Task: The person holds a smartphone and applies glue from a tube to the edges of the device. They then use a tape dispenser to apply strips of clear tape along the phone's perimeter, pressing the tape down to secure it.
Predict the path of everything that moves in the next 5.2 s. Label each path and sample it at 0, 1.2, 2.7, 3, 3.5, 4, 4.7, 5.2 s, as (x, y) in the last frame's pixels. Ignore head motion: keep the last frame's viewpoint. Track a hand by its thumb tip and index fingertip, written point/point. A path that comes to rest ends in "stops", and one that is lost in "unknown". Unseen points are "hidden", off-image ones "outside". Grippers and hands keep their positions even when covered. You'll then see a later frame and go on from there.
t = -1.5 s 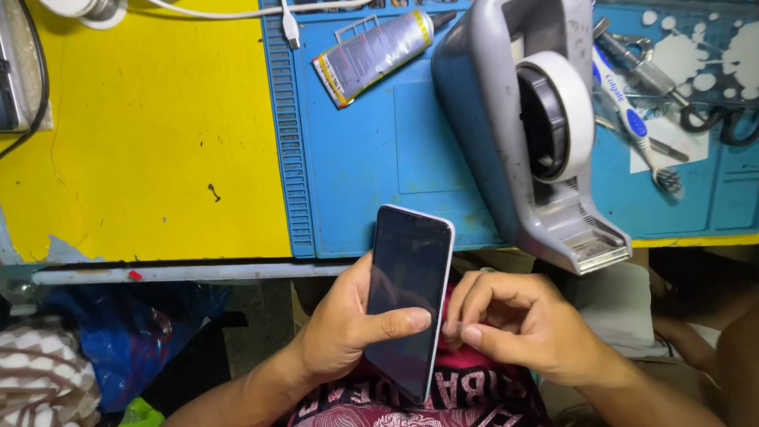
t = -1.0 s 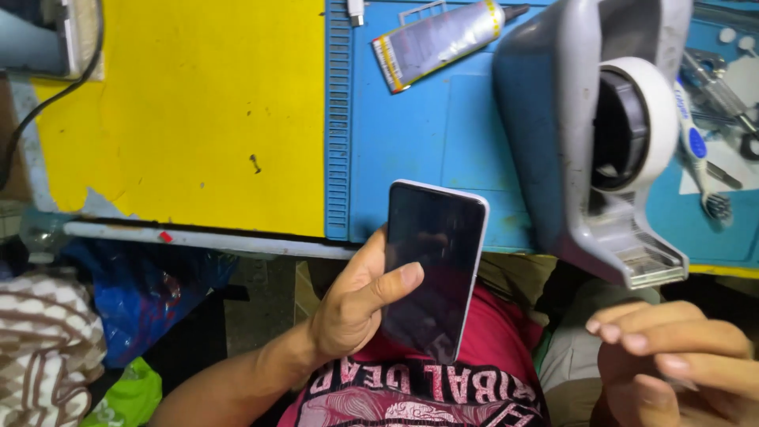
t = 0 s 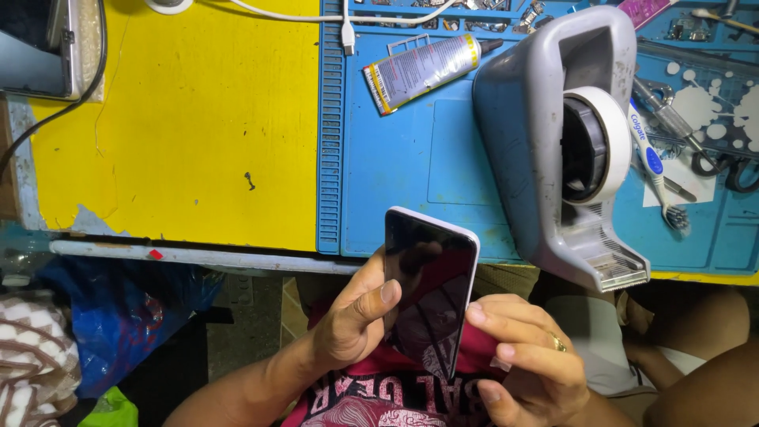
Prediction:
white-edged smartphone: (427, 292) (427, 289) (426, 280) (421, 272) (379, 288) (266, 298) (357, 317) (436, 205)
gray tape dispenser: (563, 148) (563, 148) (563, 148) (563, 148) (563, 157) (487, 215) (197, 133) (197, 133)
yellow T-7000 glue tube: (423, 70) (423, 70) (423, 70) (423, 70) (423, 70) (423, 70) (420, 77) (493, 163)
clear tape strip: (499, 363) (499, 356) (506, 345) hidden hidden hidden hidden hidden
left hand: (395, 286)/(428, 245) (396, 290)/(430, 244) (390, 291)/(430, 235) (389, 284)/(422, 238) (371, 312)/(386, 249) (240, 320)/(257, 261) (359, 345)/(367, 296) (443, 215)/(452, 169)
right hand: (487, 385)/(508, 351) (485, 378)/(504, 344) (491, 363)/(511, 336) (501, 365)/(529, 340) (540, 234)/(644, 192) (508, 291)/(609, 222) (432, 83)/(413, 36) (522, 180)/(547, 95)

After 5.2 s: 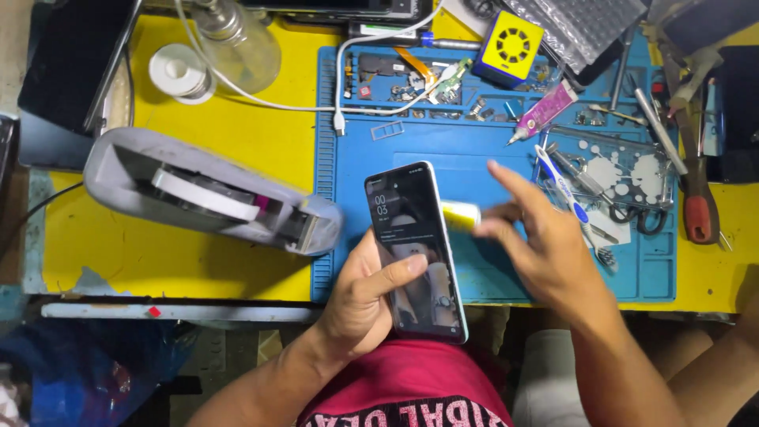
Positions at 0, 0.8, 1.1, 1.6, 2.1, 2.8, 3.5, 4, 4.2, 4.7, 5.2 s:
white-edged smartphone: (415, 253) (427, 288) (428, 291) (406, 300) (404, 294) (403, 294) (403, 294) (403, 294) (402, 293) (400, 300) (385, 298)
yellow T-7000 glue tube: (458, 216) (478, 239) stops
clear tape strip: hidden hidden hidden hidden (426, 378) (415, 373) (415, 375) (414, 372) (414, 372) (402, 370) (386, 376)
left hand: (421, 260)/(426, 223) (431, 301)/(431, 261) (431, 318)/(438, 284) (410, 352)/(408, 301) (403, 348)/(401, 306) (409, 365)/(399, 309) (407, 355)/(401, 311) (407, 350)/(401, 309) (409, 364)/(403, 309) (399, 340)/(402, 313) (380, 339)/(391, 334)
right hand: (481, 229)/(493, 165) (528, 248)/(562, 215) (523, 251)/(568, 218) (469, 359)/(469, 365) (434, 375)/(441, 381) (421, 374)/(430, 380) (421, 377)/(429, 380) (420, 374)/(427, 379) (419, 375)/(428, 378) (417, 372)/(418, 376) (382, 360)/(398, 342)

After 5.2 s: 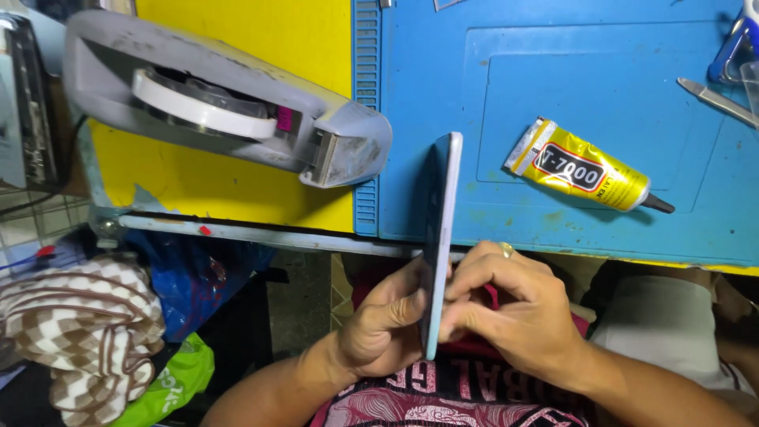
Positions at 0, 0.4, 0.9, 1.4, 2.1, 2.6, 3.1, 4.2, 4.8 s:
white-edged smartphone: (440, 246) (440, 246) (483, 255) (470, 275) (497, 235) (510, 207) (509, 209) (505, 236) (486, 269)
yellow T-7000 glue tube: (578, 168) (578, 168) (578, 168) (578, 168) (563, 211) (575, 209) (574, 209) (584, 212) (571, 209)
small black glue cap: (659, 204) (659, 204) (659, 204) (659, 204) (596, 217) (600, 217) (604, 217) hidden (705, 149)
clear tape strip: (433, 338) (431, 330) (505, 340) hidden hidden hidden hidden hidden hidden
left hand: (428, 295)/(443, 289) (425, 293)/(448, 273) (472, 317)/(478, 261) (463, 244)/(485, 225) (471, 221)/(498, 176) (474, 193)/(506, 149) (459, 180)/(511, 157) (454, 190)/(529, 181) (444, 218)/(515, 208)
right hand: (430, 318)/(452, 300) (449, 280)/(446, 265) (531, 294)/(518, 248) (603, 295)/(591, 279) (593, 233)/(597, 205) (626, 211)/(605, 210) (620, 229)/(624, 216) (701, 175)/(703, 152) (582, 290)/(546, 269)

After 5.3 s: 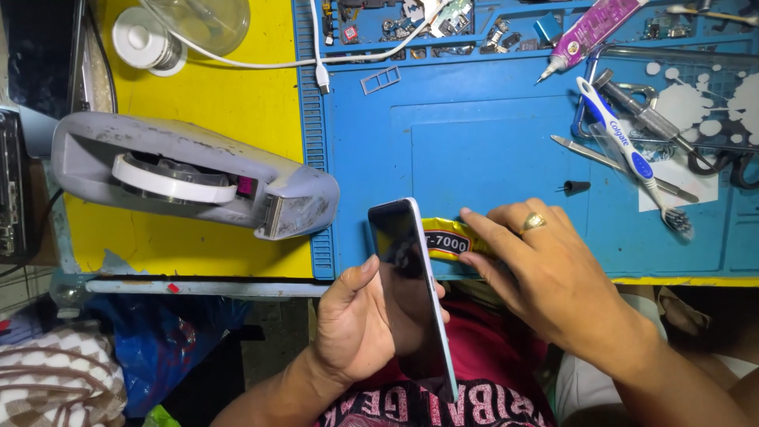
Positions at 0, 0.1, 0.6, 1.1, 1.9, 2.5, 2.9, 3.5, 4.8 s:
white-edged smartphone: (413, 294) (413, 293) (401, 282) (386, 279) (374, 284) (368, 287) (374, 291) (381, 294) (413, 320)
yellow T-7000 glue tube: (451, 241) (455, 243) (580, 314) (522, 356) (509, 352) (500, 345) (499, 345) (491, 341) (523, 201)
left hand: (373, 260)/(429, 259) (375, 261)/(427, 259) (396, 282)/(401, 258) (388, 287)/(393, 258) (382, 306)/(387, 278) (385, 310)/(416, 299) (393, 316)/(421, 293) (404, 318)/(424, 298) (402, 306)/(407, 294)
right hand: (466, 259)/(465, 211) (466, 266)/(459, 217) (541, 342)/(575, 294) (535, 381)/(536, 347) (530, 368)/(510, 319) (521, 367)/(515, 340) (522, 364)/(510, 331) (506, 372)/(512, 353) (494, 206)/(508, 198)

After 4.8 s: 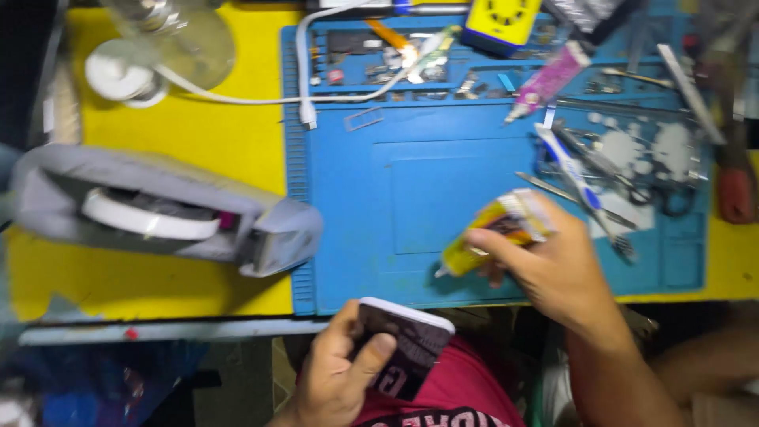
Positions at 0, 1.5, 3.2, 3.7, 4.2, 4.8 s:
white-edged smartphone: (397, 350) (433, 301) hidden hidden hidden (418, 334)
yellow T-7000 glue tube: (496, 231) (440, 231) hidden hidden hidden (487, 225)
small black glue cap: hidden (504, 289) (509, 291) hidden hidden (536, 271)
left hand: (386, 336)/(390, 324) (447, 277)/(464, 260) unknown
right hand: (469, 235)/(481, 228) (495, 293)/(510, 282) (510, 298)/(523, 284) unknown

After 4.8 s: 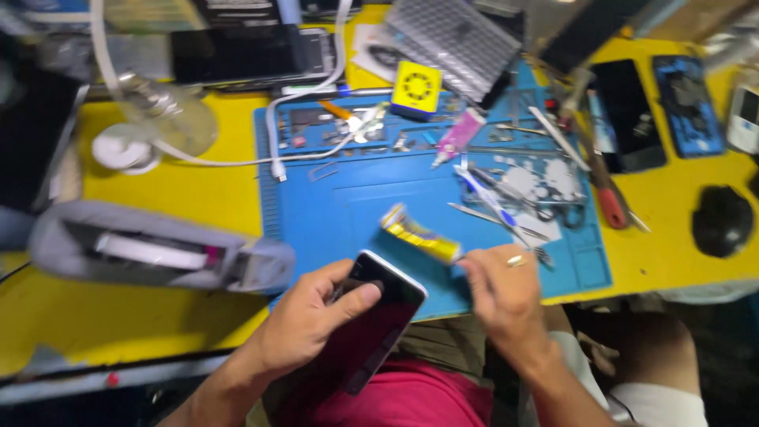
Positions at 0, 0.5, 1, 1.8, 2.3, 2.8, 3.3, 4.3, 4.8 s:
white-edged smartphone: (365, 320) (301, 394) (297, 399) (340, 377) (356, 380) (371, 386) (368, 397) (369, 406) (363, 413)
gray tape dispenser: (160, 249) (160, 249) (292, 256) (338, 247) stops
yellow T-7000 glue tube: (421, 235) (408, 185) stops
small black glue cap: (460, 263) hidden hidden (455, 193) stops
clear tape strip: hidden hidden hidden hidden hidden (434, 334) (435, 348) (401, 405) (389, 396)
left hand: (375, 292)/(381, 292) (309, 362)/(305, 375) (300, 377)/(313, 368) (345, 366)/(347, 367) (366, 374)/(351, 374) (382, 375)/(367, 378) (382, 384)/(358, 388) (386, 391)/(350, 402) (379, 398)/(346, 401)
right hand: (464, 263)/(459, 262) (251, 304)/(234, 220) (314, 328)/(331, 288) (418, 314)/(420, 310) (425, 321)/(430, 320) (440, 333)/(442, 337) (436, 343)/(436, 343) (404, 398)/(403, 398) (392, 399)/(392, 401)

